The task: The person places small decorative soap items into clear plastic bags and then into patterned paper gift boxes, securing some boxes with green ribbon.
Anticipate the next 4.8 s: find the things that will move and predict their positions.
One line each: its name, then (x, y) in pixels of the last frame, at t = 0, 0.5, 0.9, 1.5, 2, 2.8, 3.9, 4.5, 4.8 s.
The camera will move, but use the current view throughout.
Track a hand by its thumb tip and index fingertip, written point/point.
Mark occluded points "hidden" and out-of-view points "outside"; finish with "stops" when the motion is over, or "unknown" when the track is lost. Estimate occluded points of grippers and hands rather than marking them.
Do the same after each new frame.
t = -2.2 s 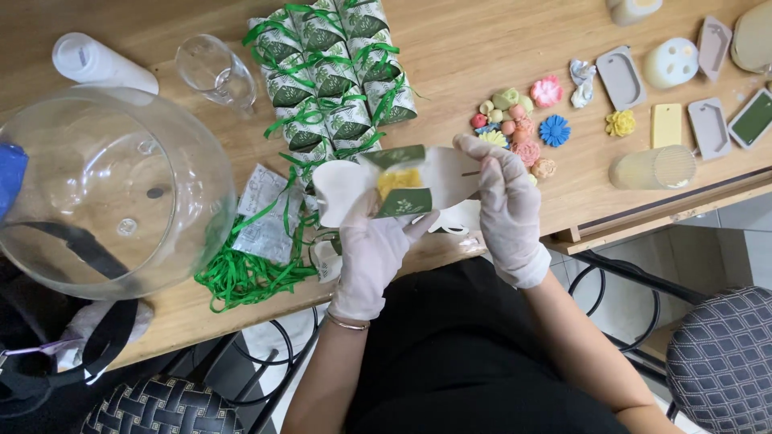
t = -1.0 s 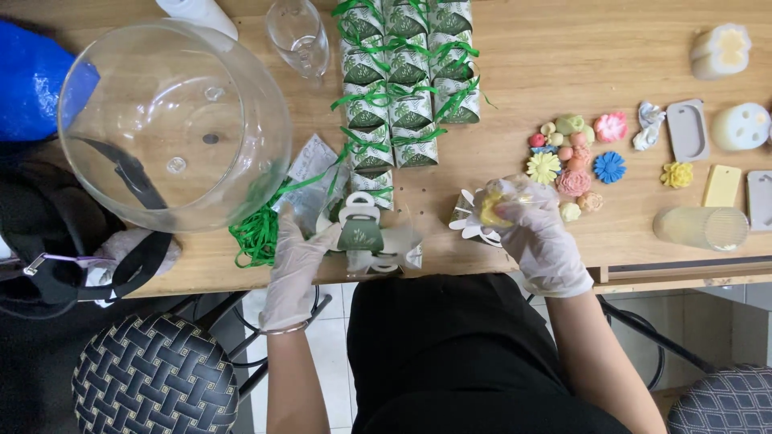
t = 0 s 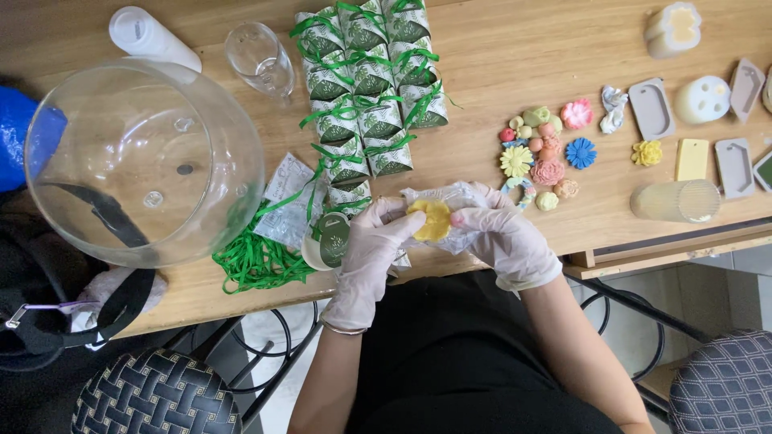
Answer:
yellow flower soap: (429, 221) (403, 200) (426, 208) (446, 211) (473, 226) (589, 167) (594, 191) stops
clear plastic bag: (442, 215) (422, 200) (436, 204) (444, 207) (471, 222) (319, 213) (286, 225) stops
green and white paper gift box: (388, 154) (388, 154) (388, 154) (388, 154) (388, 154) (388, 154) (389, 189) (397, 199) (377, 202)
green ribbon: (388, 146) (388, 146) (388, 146) (388, 146) (388, 146) (388, 146) (423, 167) (468, 169) (463, 174)
left hand: (420, 217)/(416, 207) (397, 199)/(390, 189) (413, 208)/(409, 201) (428, 213)/(420, 214) (450, 228)/(441, 225) (309, 236)/(260, 211) (422, 216)/(346, 152) (434, 225)/(380, 160) (404, 219)/(358, 172)
right hand: (453, 218)/(450, 198) (482, 198)/(482, 177) (465, 200)/(477, 199) (464, 210)/(446, 206) (486, 222)/(469, 215) (593, 169)/(599, 167) (427, 181)/(425, 165) (489, 168)/(488, 169) (619, 118)/(604, 112)

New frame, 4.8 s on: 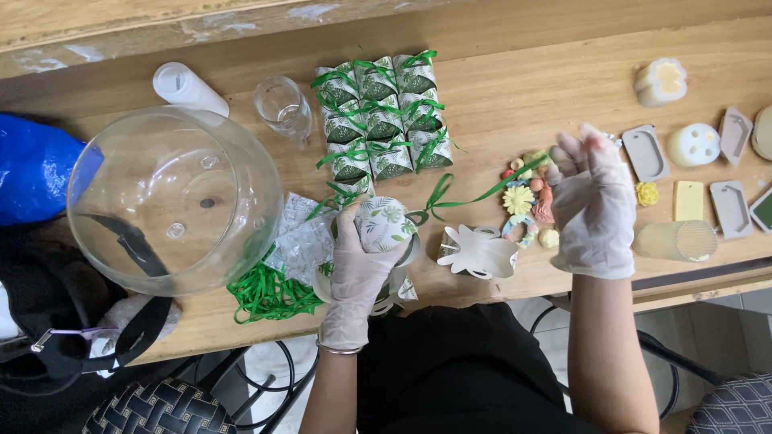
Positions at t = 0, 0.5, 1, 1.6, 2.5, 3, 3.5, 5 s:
green and white paper gift box: (386, 225) (400, 243) (389, 257) (370, 297) (356, 223) (418, 208) (416, 208) (414, 225)
green ribbon: (464, 197) (431, 224) (422, 237) (459, 177) (299, 224) stops
left hand: (412, 241)/(369, 198) (417, 234)/(394, 199) (398, 235)/(400, 223) (394, 284)/(355, 258) (373, 251)/(319, 193) (415, 214)/(399, 174) (415, 206)/(410, 182) (423, 236)/(399, 202)
right hand: (599, 142)/(586, 138) (439, 226)/(443, 211) (431, 234)/(429, 226) (490, 142)/(481, 148) (398, 204)/(384, 193) (453, 199)/(445, 205) (455, 210)/(448, 210) (465, 225)/(457, 200)

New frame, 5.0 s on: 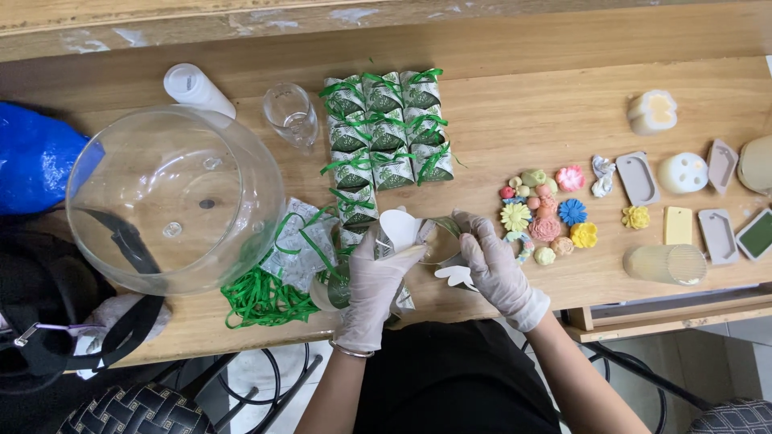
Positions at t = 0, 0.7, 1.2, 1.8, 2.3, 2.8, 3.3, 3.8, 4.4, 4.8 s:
green and white paper gift box: (416, 237) (414, 242) (406, 238) (331, 243) (322, 238) (318, 243) stops
clear plastic bag: (432, 241) (432, 243) (428, 228) (496, 225) (460, 235) (464, 245) (448, 244) (440, 236) (425, 229) (430, 234)
small beige soap pieces: hidden (424, 248) (420, 232) (490, 226) (450, 242) (469, 239) (437, 232) (425, 223) (411, 224) (431, 245)
left hand: (424, 249)/(403, 215) (418, 249)/(421, 230) (406, 251)/(415, 239) (306, 247)/(318, 241) (348, 266)/(332, 254) (459, 273)/(452, 249) (425, 252)/(422, 239) (413, 238)/(413, 218) (392, 223)/(396, 216) (410, 235)/(405, 217)
right hand: (465, 240)/(458, 216) (464, 239)/(458, 214) (467, 230)/(472, 208) (508, 220)/(499, 210) (463, 238)/(467, 221) (453, 252)/(447, 238) (460, 249)/(453, 228) (463, 241)/(458, 219) (481, 224)/(453, 215) (464, 224)/(426, 211)

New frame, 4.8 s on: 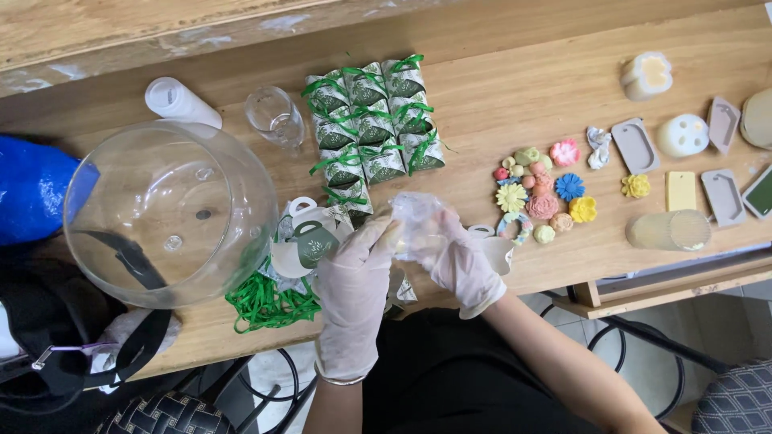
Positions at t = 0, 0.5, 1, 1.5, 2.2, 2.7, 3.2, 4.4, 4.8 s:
clear plastic bag: (416, 227) (421, 222) (396, 197) (281, 243) (316, 279) (286, 241) (320, 240) (316, 263) (316, 263)
small beige soap pieces: (410, 241) (421, 233) (462, 237) (551, 162) stops
green and white paper gift box: (360, 233) (360, 233) (360, 233) (360, 233) (360, 233) (360, 233) (348, 231) (410, 221) (385, 226)
green ribbon: (362, 237) (362, 237) (362, 237) (362, 237) (362, 237) (362, 237) (348, 234) (454, 221) (427, 203)
left hand: (394, 230)/(388, 212) (408, 213)/(400, 201) (378, 198)/(373, 193) (276, 272)/(259, 263) (330, 282)/(270, 263) (296, 253)/(230, 236) (316, 245)/(284, 223) (438, 244)/(404, 179) (411, 242)/(376, 189)
right hand: (451, 213)/(413, 203) (414, 267)/(410, 220) (463, 201)/(442, 207) (552, 136)/(541, 140) (559, 140)/(553, 142) (526, 188)/(522, 183) (358, 247)/(353, 215) (450, 203)/(433, 196) (502, 150)/(484, 158)

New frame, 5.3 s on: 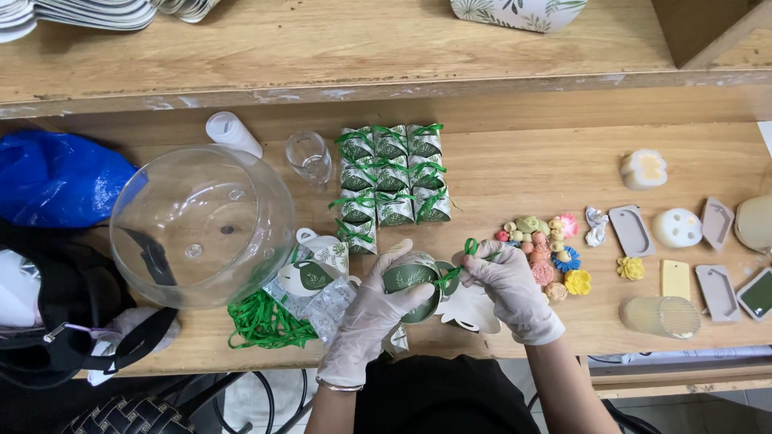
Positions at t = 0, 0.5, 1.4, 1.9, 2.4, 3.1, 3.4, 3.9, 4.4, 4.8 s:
green and white paper gift box: (411, 287) (417, 277) (388, 296) (375, 298) (348, 305) (315, 309) (298, 279) (369, 246) (385, 246) (386, 251)
green ribbon: (458, 265) (471, 242) (438, 301) (417, 304) (389, 297) (329, 206) (301, 249) stops
left hand: (430, 292)/(410, 243) (437, 279)/(419, 245) (410, 302)/(405, 276) (399, 304)/(396, 271) (372, 302)/(373, 285) (336, 333)/(316, 281) (340, 307)/(302, 252) (398, 266)/(361, 229) (403, 255)/(363, 219) (406, 279)/(357, 220)
right hand: (470, 258)/(472, 260) (531, 211)/(522, 209) (434, 294)/(430, 281) (420, 301)/(424, 295) (405, 294)/(397, 285) (345, 185)/(346, 186) (349, 238)/(346, 225) (415, 249)/(409, 247) (434, 250)/(421, 247) (407, 264)/(419, 232)

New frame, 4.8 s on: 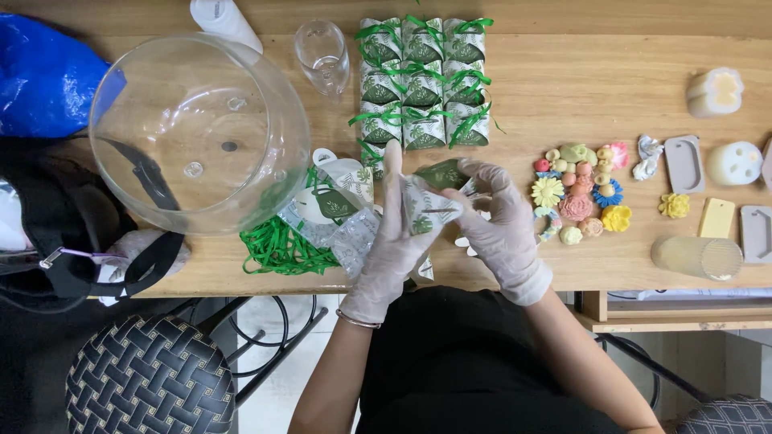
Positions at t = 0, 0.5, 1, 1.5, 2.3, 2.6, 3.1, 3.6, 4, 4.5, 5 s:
green and white paper gift box: (434, 198) (419, 206) (429, 203) (433, 203) (449, 222) (444, 216) (464, 231) stops
clear plastic bag: hidden (427, 208) (435, 204) (443, 199) (453, 212) (509, 207) (500, 210) (483, 190) (473, 202) (453, 190) (451, 177)
orange soap piece: hidden hidden hidden (440, 196) (454, 218) (497, 212) (495, 206) (464, 192) (453, 202) (435, 186) (426, 177)
left hand: (452, 228)/(391, 153) (410, 216)/(406, 196) (417, 214)/(397, 168) (417, 214)/(408, 179) (429, 222)/(427, 191) (437, 231)/(431, 199) (477, 236)/(440, 170) (464, 208)/(457, 196) (452, 207)/(447, 180) (444, 199)/(432, 161) (427, 188)/(416, 161)
right hand: (446, 207)/(462, 170) (459, 215)/(454, 189) (448, 227)/(453, 190) (469, 214)/(461, 183) (460, 222)/(478, 188) (500, 215)/(504, 206) (510, 210)/(504, 190) (495, 211)/(506, 199) (486, 217)/(488, 188) (477, 213)/(478, 196) (507, 194)/(497, 187)

